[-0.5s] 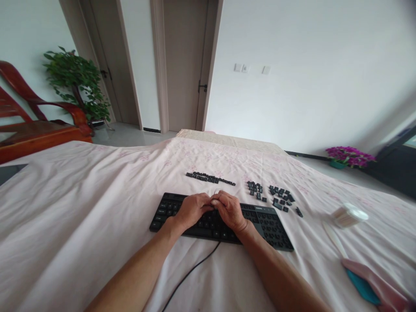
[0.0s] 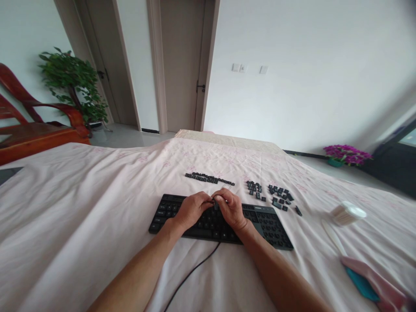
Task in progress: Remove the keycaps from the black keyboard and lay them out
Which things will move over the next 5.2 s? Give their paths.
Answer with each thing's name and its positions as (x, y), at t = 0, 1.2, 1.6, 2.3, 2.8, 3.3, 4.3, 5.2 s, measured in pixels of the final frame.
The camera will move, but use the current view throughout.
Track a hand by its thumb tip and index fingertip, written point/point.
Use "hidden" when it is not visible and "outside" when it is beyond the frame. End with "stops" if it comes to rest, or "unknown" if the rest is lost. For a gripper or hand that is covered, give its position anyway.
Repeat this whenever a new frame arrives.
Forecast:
small black keycap: hidden (205, 198) (221, 184) stops
left hand: (213, 205)/(213, 204) (207, 203)/(207, 184) (205, 203)/(211, 193) (206, 203)/(212, 199) (206, 203)/(212, 200) (207, 206)/(212, 202) (220, 205)/(216, 208) (210, 202)/(212, 188)
right hand: (217, 196)/(212, 198) (208, 199)/(209, 201) (225, 182)/(224, 184) (223, 181)/(222, 181) (221, 175)/(221, 178) (219, 190)/(215, 198) (223, 198)/(218, 206) (219, 195)/(217, 195)

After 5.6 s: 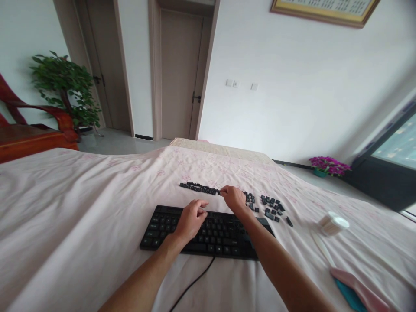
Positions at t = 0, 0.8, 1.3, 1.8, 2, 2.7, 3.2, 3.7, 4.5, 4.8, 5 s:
wire keycap puller: hidden hidden (218, 209) (220, 210) (220, 215) (224, 213) (218, 209) (226, 202) (228, 196) (229, 195) (230, 203)
small black keycap: hidden hidden hidden hidden hidden hidden (215, 212) (221, 203) (223, 195) stops
left hand: (203, 213)/(209, 205) (204, 213)/(210, 205) (206, 219)/(212, 214) (209, 219)/(212, 219) (216, 223)/(214, 220) (215, 213)/(213, 213) (211, 214)/(210, 205) (210, 217)/(212, 200) (210, 218)/(216, 208) stops
right hand: (222, 192)/(222, 193) (221, 185)/(221, 191) (221, 199)/(212, 203) (217, 209)/(209, 216) (219, 209)/(212, 217) (231, 205)/(220, 200) (216, 211)/(214, 211) (224, 204)/(223, 201) (225, 195)/(225, 195) (229, 184)/(224, 191) (230, 191)/(221, 196)

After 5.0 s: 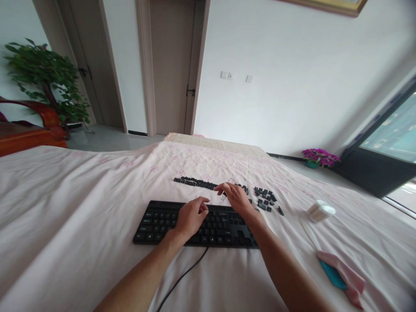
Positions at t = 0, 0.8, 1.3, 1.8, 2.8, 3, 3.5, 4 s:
wire keycap puller: (223, 195) (213, 208) (218, 206) (219, 210) (223, 196) (224, 197) (227, 197) (230, 198)
small black keycap: hidden hidden hidden hidden (217, 200) (223, 191) (221, 190) hidden
left hand: (205, 211)/(210, 202) (207, 211)/(209, 211) (215, 216)/(215, 210) (216, 214)/(216, 211) (210, 208)/(211, 191) (209, 208)/(213, 195) (209, 209)/(215, 202) (211, 210)/(216, 206)
right hand: (223, 183)/(214, 189) (214, 203)/(207, 211) (216, 198)/(213, 208) (226, 195)/(218, 209) (219, 200)/(219, 199) (226, 191)/(226, 191) (224, 190)/(224, 190) (227, 185)/(221, 193)

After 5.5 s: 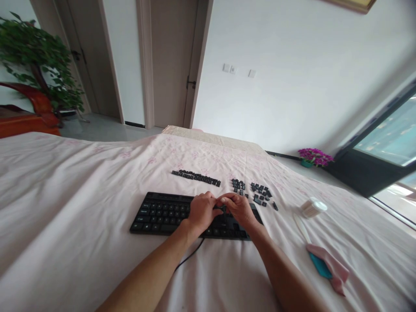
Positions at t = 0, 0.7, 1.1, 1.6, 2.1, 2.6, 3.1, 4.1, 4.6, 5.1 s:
left hand: (221, 211)/(217, 205) (219, 205)/(214, 203) (222, 207)/(216, 205) (220, 208)/(218, 207) (224, 204)/(220, 207) (220, 210)/(221, 204) (216, 207)/(217, 207) (213, 199)/(217, 197) (215, 196)/(217, 197) (175, 179)/(178, 178)
right hand: (222, 197)/(218, 200) (217, 193)/(215, 199) (218, 190)/(217, 199) (222, 194)/(220, 202) (227, 197)/(222, 206) (236, 196)/(226, 206) (229, 189)/(225, 192) (229, 185)/(228, 185) (230, 182)/(230, 185) (260, 206)/(260, 211)

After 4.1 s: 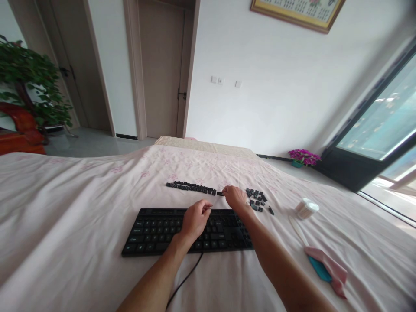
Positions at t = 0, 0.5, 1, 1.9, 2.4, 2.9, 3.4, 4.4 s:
wire keycap puller: hidden hidden hidden hidden (167, 210) (148, 210) (140, 209) (142, 213)
left hand: (209, 209)/(213, 207) (211, 207)/(213, 207) (170, 193)/(172, 191) (136, 208)/(144, 201) (135, 215)/(143, 210) (136, 215)/(141, 211) (141, 224)/(144, 220) (141, 218)/(144, 216)
right hand: (225, 193)/(224, 193) (226, 190)/(226, 192) (256, 212)/(257, 218) (256, 216)/(256, 222) (164, 208)/(165, 207) (145, 215)/(143, 214) (133, 217)/(132, 219) (141, 214)/(139, 215)

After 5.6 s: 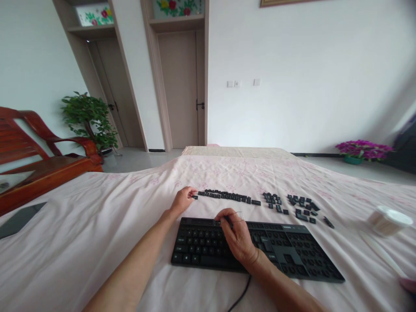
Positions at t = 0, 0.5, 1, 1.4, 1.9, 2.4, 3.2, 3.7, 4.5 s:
wire keycap puller: (229, 218) (229, 221) (229, 222) (229, 224) (219, 218) (194, 212) (186, 226) (198, 218) (199, 209)
left hand: (193, 200)/(198, 192) (195, 197)/(197, 196) (195, 196)/(197, 193) (195, 196)/(196, 193) (185, 207)/(187, 208) (181, 226)/(187, 222) (188, 232)/(185, 237) (186, 229)/(186, 213) (182, 222)/(181, 210)
right hand: (223, 218)/(218, 218) (223, 221)/(217, 221) (221, 222)/(216, 223) (221, 223)/(216, 223) (209, 222)/(208, 217) (191, 219)/(188, 219) (186, 227)/(181, 231) (195, 215)/(189, 215) (197, 212)/(196, 212)

